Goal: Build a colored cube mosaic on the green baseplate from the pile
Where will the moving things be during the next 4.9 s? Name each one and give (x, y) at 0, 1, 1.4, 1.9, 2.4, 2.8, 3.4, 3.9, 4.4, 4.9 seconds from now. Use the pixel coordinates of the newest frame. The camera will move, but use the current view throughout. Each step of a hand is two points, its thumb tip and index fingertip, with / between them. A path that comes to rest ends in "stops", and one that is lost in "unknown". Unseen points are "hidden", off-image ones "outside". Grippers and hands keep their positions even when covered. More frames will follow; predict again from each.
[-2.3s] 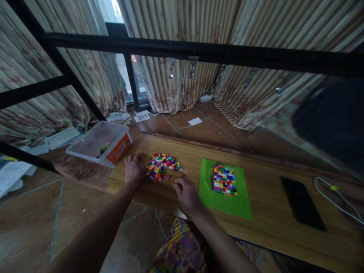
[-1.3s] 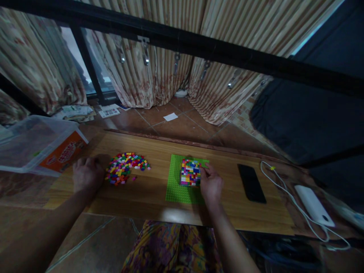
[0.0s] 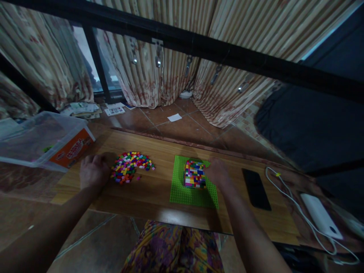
small toy brick: hidden hidden hidden hidden hidden hidden (158, 180) (208, 174) (201, 167) (202, 167)
right hand: (209, 168)/(207, 164) (208, 175)/(207, 169) (211, 165)/(208, 168) (205, 169)/(203, 172) (206, 169)/(205, 173) (161, 173)/(159, 170) (159, 180)/(157, 184) (209, 175)/(206, 175) (202, 168)/(201, 169) (201, 168)/(203, 168)

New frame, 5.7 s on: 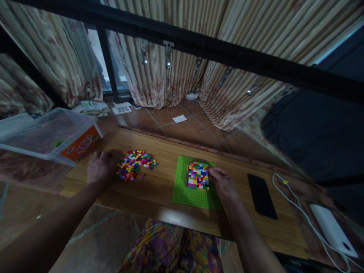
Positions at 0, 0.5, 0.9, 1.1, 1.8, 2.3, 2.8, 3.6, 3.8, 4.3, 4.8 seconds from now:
pile of small multicolored bricks: (135, 164) (135, 164) (135, 164) (135, 164) (132, 166) (131, 170) (129, 172) (134, 171) (137, 170) stops
small yellow brick: hidden hidden hidden hidden hidden hidden hidden (149, 172) (155, 177) (170, 196) (204, 169)
left hand: (111, 158)/(111, 155) (110, 160)/(113, 156) (110, 160)/(113, 157) (110, 160)/(113, 156) (113, 158)/(114, 157) (124, 160)/(117, 155) (122, 158)/(118, 156) (116, 155)/(117, 156) (104, 159)/(105, 156) (172, 201)/(171, 201) (153, 184)/(155, 185)
right hand: (211, 170)/(212, 171) (172, 187)/(172, 186) (147, 192)/(145, 192) (148, 192)/(146, 192) (137, 160)/(140, 148) (133, 177)/(132, 163) (126, 175)/(123, 169) (152, 170)/(150, 167) (158, 177)/(158, 171) (169, 199)/(168, 195) (206, 169)/(202, 170)

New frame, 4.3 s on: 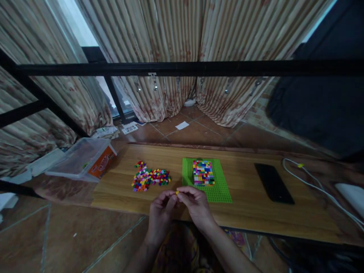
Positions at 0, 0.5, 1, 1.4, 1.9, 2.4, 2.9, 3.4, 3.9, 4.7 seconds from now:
small yellow brick: (177, 193) (206, 165) (206, 165) (206, 162) (204, 165) (204, 165) hidden hidden hidden hidden
left hand: (178, 196)/(178, 197) (163, 187)/(165, 188) (161, 185)/(162, 181) (161, 186)/(162, 182) (160, 185)/(162, 183) (160, 186)/(163, 187) (168, 185)/(167, 185) (202, 170)/(200, 170) (199, 176)/(199, 171) (202, 175)/(203, 168)
right hand: (176, 194)/(176, 192) (208, 165)/(204, 167) (208, 166)/(205, 166) (208, 162)/(209, 158) (203, 163)/(205, 160) (203, 163)/(205, 161) (205, 162)/(205, 161) (210, 167)/(206, 166) (209, 170)/(207, 170) (207, 164)/(207, 162)

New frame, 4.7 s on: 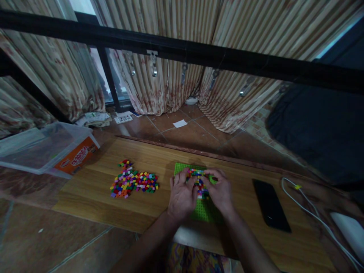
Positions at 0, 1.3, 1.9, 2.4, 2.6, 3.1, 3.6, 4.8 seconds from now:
small toy brick: hidden hidden hidden (156, 188) (157, 187) (200, 181) (196, 176) (199, 174)
left hand: (196, 187)/(198, 178) (195, 189)/(197, 178) (123, 212)/(125, 199) (121, 181)/(116, 171) (126, 178)/(122, 167) (126, 177)/(125, 169) stops
right hand: (204, 175)/(203, 173) (199, 174)/(201, 167) (180, 202)/(178, 194) (158, 190)/(157, 189) (160, 189)/(156, 190) (202, 185)/(197, 181) (198, 178)/(192, 178) (199, 173)/(201, 168)

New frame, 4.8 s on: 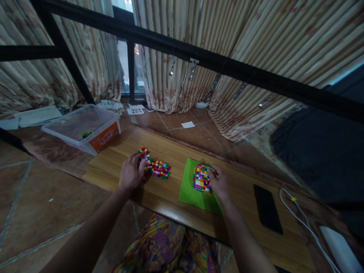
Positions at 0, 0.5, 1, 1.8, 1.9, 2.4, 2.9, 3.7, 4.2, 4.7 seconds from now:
small toy brick: hidden hidden hidden (163, 178) (163, 178) (185, 182) (216, 176) stops
right hand: (209, 170)/(210, 166) (207, 170)/(209, 166) (206, 169)/(208, 166) (166, 182)/(163, 179) (165, 180)/(162, 179) (189, 186)/(183, 183) (217, 177)/(214, 176) stops

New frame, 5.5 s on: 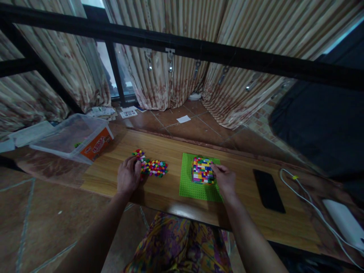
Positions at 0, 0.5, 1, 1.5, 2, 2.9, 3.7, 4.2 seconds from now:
small toy brick: hidden hidden (166, 172) (212, 168) (210, 168) (210, 168) hidden hidden

